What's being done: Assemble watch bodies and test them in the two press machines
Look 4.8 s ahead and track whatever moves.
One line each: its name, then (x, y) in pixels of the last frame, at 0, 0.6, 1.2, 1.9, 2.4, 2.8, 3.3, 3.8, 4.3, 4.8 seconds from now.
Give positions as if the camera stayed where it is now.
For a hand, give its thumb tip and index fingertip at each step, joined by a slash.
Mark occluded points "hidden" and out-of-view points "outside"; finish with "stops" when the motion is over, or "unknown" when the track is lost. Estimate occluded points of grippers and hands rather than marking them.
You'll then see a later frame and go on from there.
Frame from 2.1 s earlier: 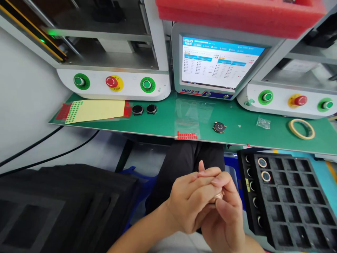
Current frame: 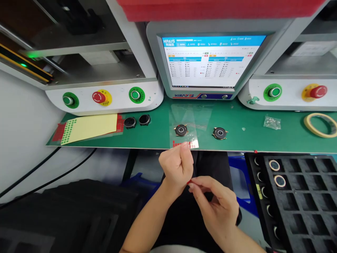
rose-gold watch body: (220, 133) (220, 133) (221, 131) (209, 199) hidden (206, 248) (212, 251) (208, 242) (185, 188) (180, 197)
small red sticker: (190, 183) hidden hidden (205, 171) (250, 240) outside outside outside (181, 178) (186, 192)
left hand: (184, 143)/(191, 167) (179, 132)/(186, 159) (183, 146)/(183, 164) (209, 201)/(208, 193) unknown
right hand: (192, 186)/(190, 184) (205, 177)/(205, 184) (217, 136)/(229, 121) (217, 204)/(207, 171) outside/(244, 238) outside outside outside (247, 205)/(243, 218) (226, 200)/(226, 215)

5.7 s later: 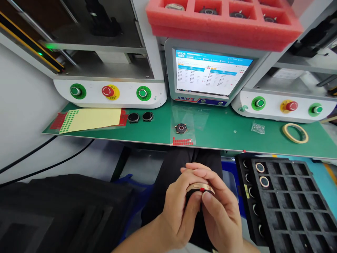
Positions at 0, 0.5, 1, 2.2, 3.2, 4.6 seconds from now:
rose-gold watch body: (200, 191) (206, 192) (208, 193) (202, 192) (209, 164) (205, 132)
small red sticker: (202, 190) hidden hidden (199, 179) hidden hidden
left hand: (201, 194)/(212, 187) (209, 202)/(214, 185) (213, 200)/(218, 186) (198, 178)/(207, 197) (195, 146)/(198, 148) (194, 122)/(192, 122)
right hand: (205, 193)/(198, 176) (210, 194)/(207, 182) (211, 188)/(206, 187) (203, 217)/(214, 172) (204, 169)/(221, 153) (202, 135)/(206, 125)

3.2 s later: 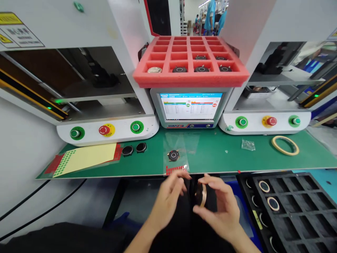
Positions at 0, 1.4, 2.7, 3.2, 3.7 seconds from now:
rose-gold watch body: (173, 155) (179, 153) (177, 144) stops
rose-gold watch body: (201, 195) (199, 155) (203, 144) stops
rose-gold watch body: hidden (116, 92) hidden hidden (120, 104)
rose-gold watch body: (255, 89) (255, 89) (260, 82) (268, 86) (282, 94)
left hand: (184, 177)/(190, 177) (185, 149)/(185, 147) unknown
right hand: (196, 203)/(209, 182) (197, 160)/(198, 149) (260, 79)/(262, 81) unknown

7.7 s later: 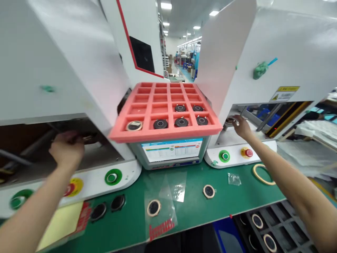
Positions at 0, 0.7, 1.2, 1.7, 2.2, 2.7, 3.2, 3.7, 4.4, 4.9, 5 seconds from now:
rose-gold watch body: (154, 207) (154, 209) (147, 235) outside outside outside outside outside outside outside outside
left hand: (85, 129)/(81, 128) (156, 216)/(164, 206) (147, 231)/(154, 223) outside outside outside outside outside outside outside outside
right hand: (230, 120)/(232, 117) (177, 171)/(180, 166) (171, 201)/(171, 206) outside outside outside outside unknown

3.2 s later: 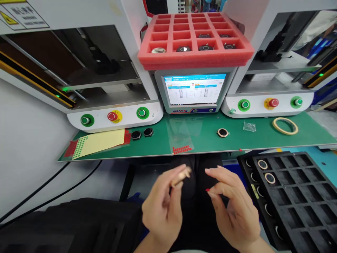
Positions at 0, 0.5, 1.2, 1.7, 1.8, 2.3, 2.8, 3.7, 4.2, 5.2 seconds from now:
rose-gold watch body: (181, 177) (177, 157) (213, 175) (286, 194) (281, 195) (275, 192) (277, 176) (278, 194) stops
rose-gold watch body: (223, 132) (223, 132) (223, 132) (223, 132) (223, 132) (223, 132) (223, 132) (209, 170) (201, 198) (208, 208)
small red sticker: (207, 190) (202, 196) (196, 204) hidden hidden hidden (194, 192) (173, 198) (179, 243) hidden
small red sticker: hidden hidden hidden hidden hidden hidden hidden (208, 160) (208, 189) hidden
left hand: (178, 182)/(182, 169) (174, 165)/(173, 152) (220, 175)/(211, 170) (218, 170)/(211, 170) (220, 169)/(213, 170) (218, 171)/(213, 171) (213, 171)/(211, 172) (204, 168)/(215, 170) (203, 198)/(205, 189) (206, 204)/(214, 194)
right hand: (214, 193)/(208, 197) (172, 219)/(181, 213) (215, 179)/(213, 167) (289, 190)/(290, 189) (283, 189)/(284, 188) (270, 187)/(272, 185) (269, 167)/(267, 166) (219, 179)/(204, 155) (210, 197)/(211, 190) (218, 205)/(219, 199)

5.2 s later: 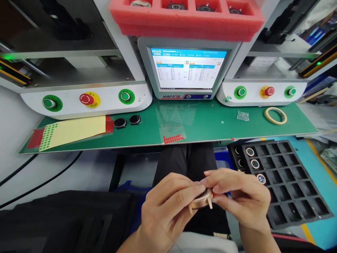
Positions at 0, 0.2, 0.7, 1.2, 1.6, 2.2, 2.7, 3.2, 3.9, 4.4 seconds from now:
rose-gold watch body: (201, 200) (201, 200) (197, 199) (176, 182) (187, 177) (189, 172) (166, 159) (166, 166) (193, 174) (196, 183)
small red sticker: hidden hidden hidden hidden hidden hidden (180, 202) (180, 204) (195, 194) (207, 185)
small red sticker: hidden hidden hidden (215, 157) (226, 141) (229, 140) (233, 139) stops
left hand: (200, 199)/(209, 189) (200, 201)/(208, 190) (199, 198)/(206, 189) (180, 181)/(181, 173) (192, 175)/(197, 168) (196, 172)/(199, 168) (171, 158)/(167, 156) (171, 164)/(167, 151) (194, 186)/(195, 157) (198, 198)/(198, 165)
right hand: (212, 199)/(215, 195) (214, 199)/(214, 201) (216, 196)/(213, 197) (219, 158)/(220, 160) (230, 138)/(228, 140) (231, 136)/(228, 142) (184, 205)/(184, 204) (184, 202)/(182, 208) (209, 181)/(209, 184) (210, 186)/(211, 192)

